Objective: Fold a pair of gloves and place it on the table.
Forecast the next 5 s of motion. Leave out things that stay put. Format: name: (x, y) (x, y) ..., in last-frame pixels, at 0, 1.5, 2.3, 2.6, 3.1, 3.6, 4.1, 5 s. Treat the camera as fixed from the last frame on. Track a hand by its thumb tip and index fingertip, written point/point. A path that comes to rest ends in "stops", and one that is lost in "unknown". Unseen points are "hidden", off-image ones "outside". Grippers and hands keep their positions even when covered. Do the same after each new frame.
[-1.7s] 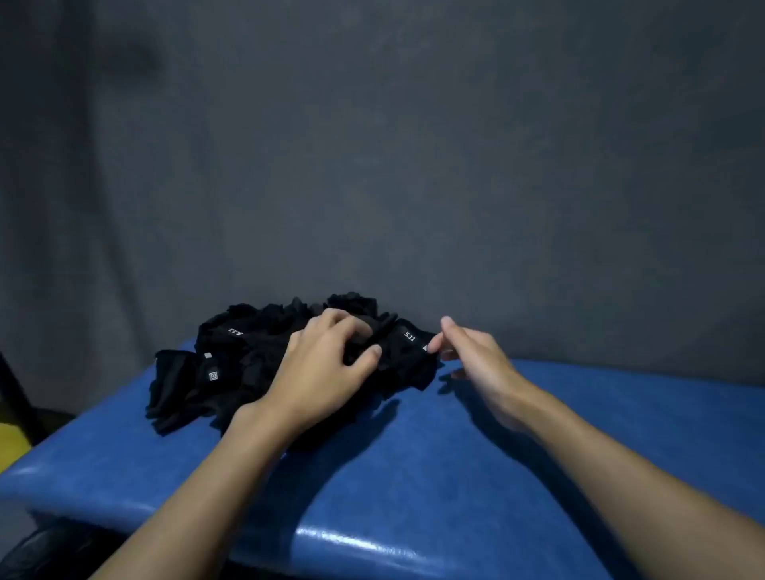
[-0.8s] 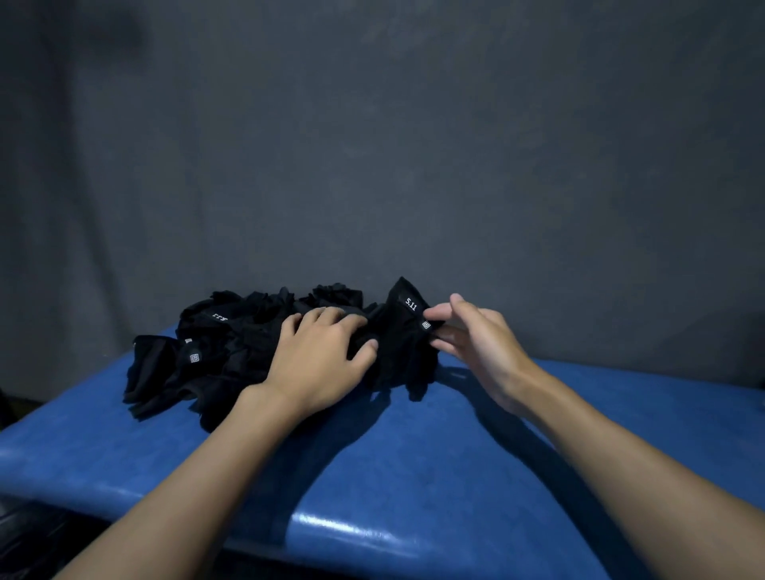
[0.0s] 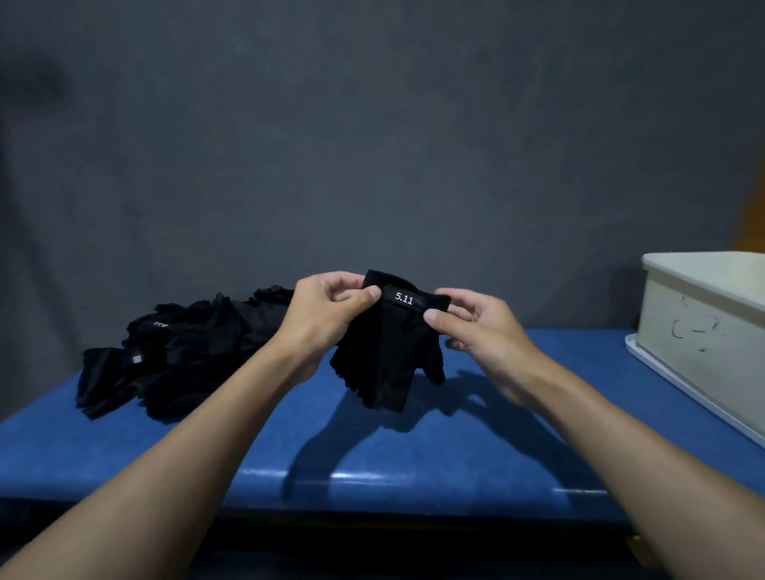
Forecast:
black fingerless glove: (392, 341) (435, 378) (439, 396) (435, 393) (438, 392) (435, 401) (441, 413) (441, 413)
black fingerless glove: hidden (344, 326) (344, 326) (344, 326) (344, 326) (354, 331) (365, 340) (367, 332)
left hand: (376, 291)/(379, 292) (419, 380)/(410, 357) (425, 404)/(420, 363) (424, 401)/(416, 357) (425, 399)/(421, 360) (363, 327)/(355, 316) (364, 336)/(359, 326) (354, 318)/(355, 289)
right hand: (427, 317)/(425, 302) (447, 379)/(439, 349) (437, 398)/(434, 359) (435, 390)/(435, 349) (452, 409)/(443, 369) (412, 382)/(408, 347) (386, 361)/(387, 330) (380, 334)/(388, 301)

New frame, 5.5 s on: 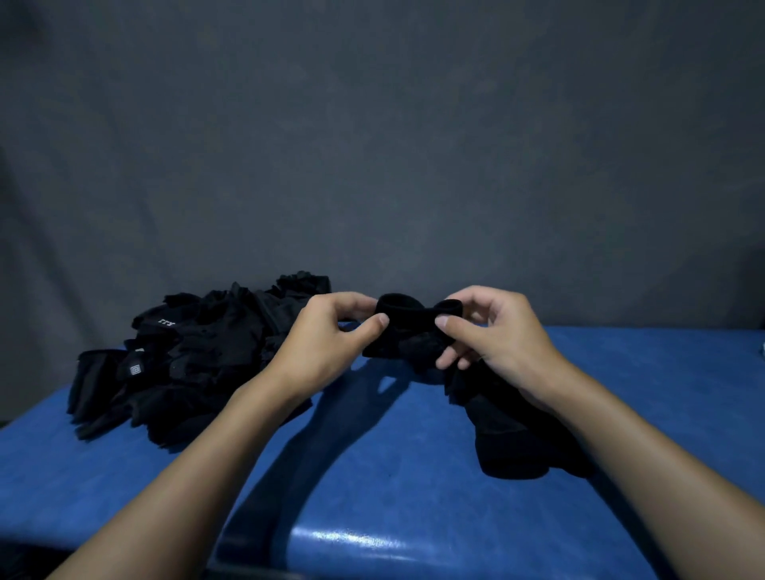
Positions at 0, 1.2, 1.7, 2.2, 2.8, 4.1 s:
black fingerless glove: (414, 332) (517, 388) (520, 382) (520, 390) (524, 386) (530, 400)
left hand: (383, 313)/(389, 310) (487, 389)/(485, 374) (487, 377)/(481, 345) (491, 400)/(488, 366) (498, 394)/(498, 364) (524, 443)/(521, 390)
right hand: (438, 318)/(439, 318) (567, 388)/(555, 353) (560, 358)/(563, 360) (559, 369)/(557, 356) (546, 394)/(541, 357) (588, 378)/(552, 360)

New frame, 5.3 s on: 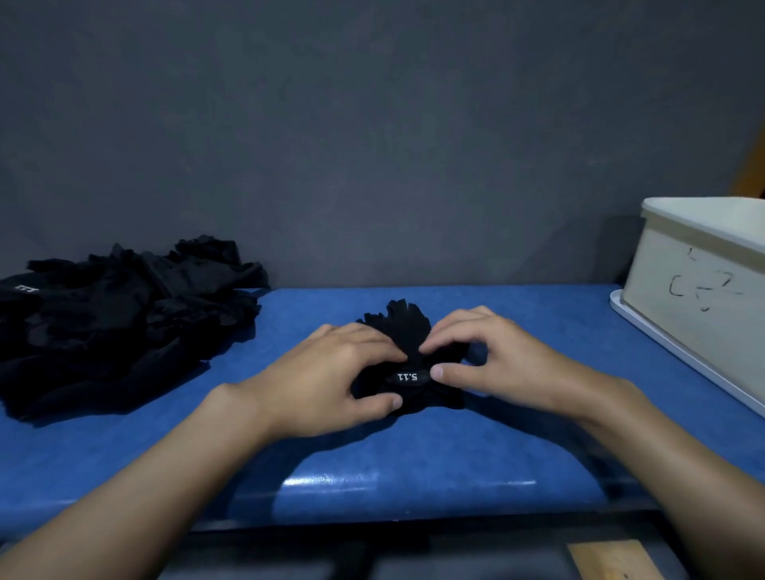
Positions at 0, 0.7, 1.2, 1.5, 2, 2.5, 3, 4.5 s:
black fingerless glove: (427, 401) (408, 391) (422, 369) (411, 358) (404, 348) (400, 343) (429, 334) (518, 289)
black fingerless glove: (406, 341) (403, 338) (412, 334) (412, 344) (405, 339) (400, 337) (429, 328) (522, 283)
left hand: (402, 398)/(408, 356) (393, 414)/(407, 351) (386, 347)/(396, 345) (376, 319)/(382, 339) (378, 332)/(370, 298) (379, 340)/(373, 315) (414, 341)/(402, 319) (520, 289)/(503, 267)
right hand: (427, 374)/(415, 353) (447, 374)/(427, 367) (446, 328)/(437, 346) (437, 349)/(428, 332) (418, 319)/(420, 320) (416, 351)/(412, 313) (449, 354)/(439, 312) (539, 292)/(549, 259)

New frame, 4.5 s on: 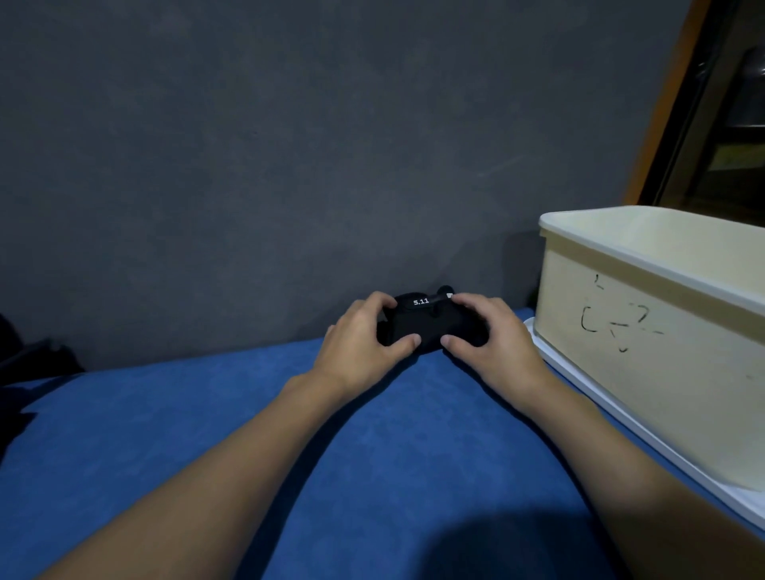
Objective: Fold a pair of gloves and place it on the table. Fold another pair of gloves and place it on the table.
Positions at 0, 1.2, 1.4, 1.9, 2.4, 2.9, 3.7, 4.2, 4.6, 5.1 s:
black fingerless glove: (428, 323) (446, 311) stops
black fingerless glove: hidden outside outside outside outside outside (128, 496) (124, 492) (101, 509) (76, 561)
left hand: (418, 335)/(397, 307) outside outside outside outside outside (119, 535)/(158, 421) (98, 531)/(138, 450) (94, 536)/(144, 479) outside/(130, 466)
right hand: (441, 336)/(448, 294) outside outside outside outside (114, 399)/(66, 335) (151, 478)/(203, 375) (184, 460)/(191, 414) (141, 479)/(186, 408) (116, 543)/(150, 450)

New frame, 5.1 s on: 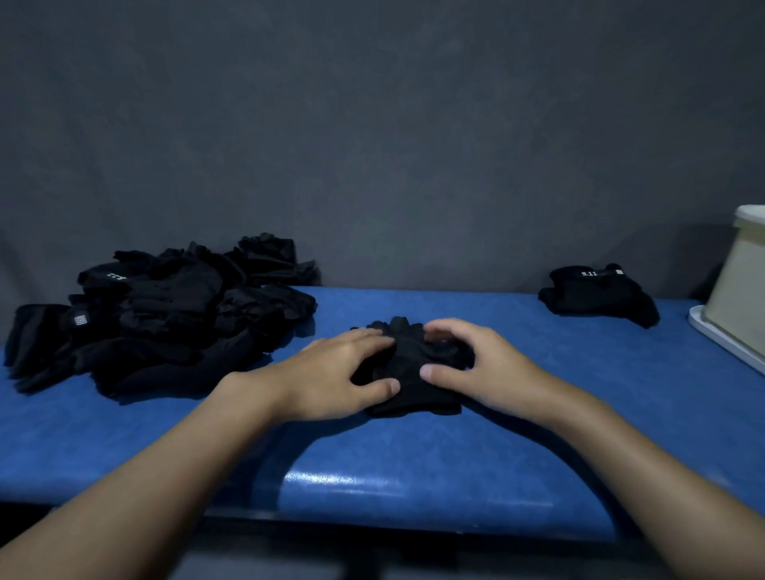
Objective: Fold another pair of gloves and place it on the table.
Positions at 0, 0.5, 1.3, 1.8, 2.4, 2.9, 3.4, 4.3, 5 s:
black fingerless glove: (410, 365) (406, 365) (411, 361) (399, 367) (415, 389) stops
black fingerless glove: (269, 305) (269, 305) (269, 305) (269, 306) (268, 306) (288, 289) (359, 298) (418, 321) (417, 332)
left hand: (401, 384)/(394, 339) (395, 382)/(389, 336) (394, 378)/(392, 337) (333, 323)/(332, 301) (261, 311)/(262, 297) (264, 292)/(265, 273) (335, 292)/(329, 262) (419, 291)/(405, 247) (383, 282)/(370, 271)
right hand: (414, 368)/(415, 329) (415, 384)/(410, 338) (432, 395)/(424, 341) (379, 350)/(379, 321) (291, 348)/(287, 321) (304, 300)/(296, 268) (372, 284)/(365, 241) (439, 281)/(445, 276) (440, 305)/(463, 304)

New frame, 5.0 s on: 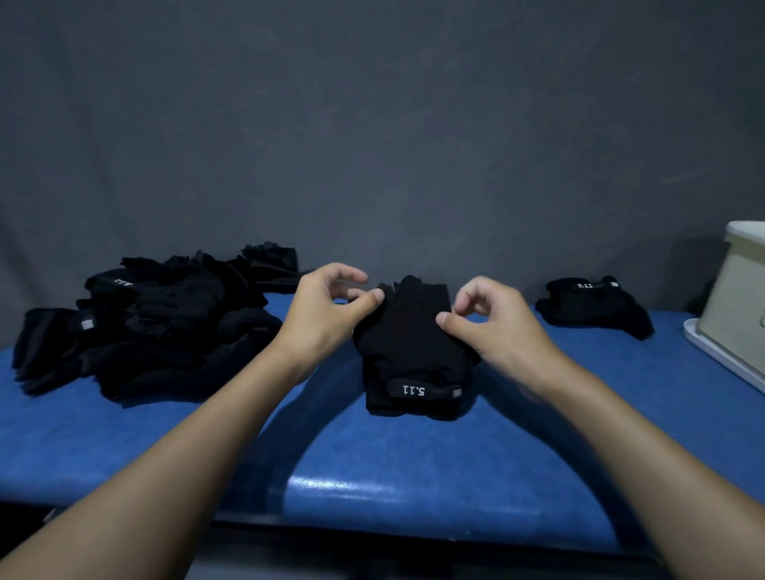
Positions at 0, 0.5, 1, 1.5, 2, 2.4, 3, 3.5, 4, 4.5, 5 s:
black fingerless glove: (414, 341) (417, 335) (411, 327) (408, 347) (422, 353) (428, 351) (427, 345) (417, 358) stops
left hand: (381, 291)/(369, 280) (384, 318)/(372, 301) (382, 327)/(384, 303) (389, 355)/(377, 329) (402, 340)/(405, 319) (430, 373)/(433, 340) (428, 373)/(428, 338) (412, 334)/(413, 322) (405, 368)/(396, 332) stops
right hand: (437, 315)/(459, 314) (438, 332)/(432, 299) (436, 332)/(434, 290) (426, 359)/(430, 315) (470, 341)/(466, 333) (470, 346)/(471, 351) (461, 339)/(469, 344) (423, 373)/(417, 338) (427, 377)/(425, 337) (429, 367)/(423, 335) (430, 371)/(427, 331)

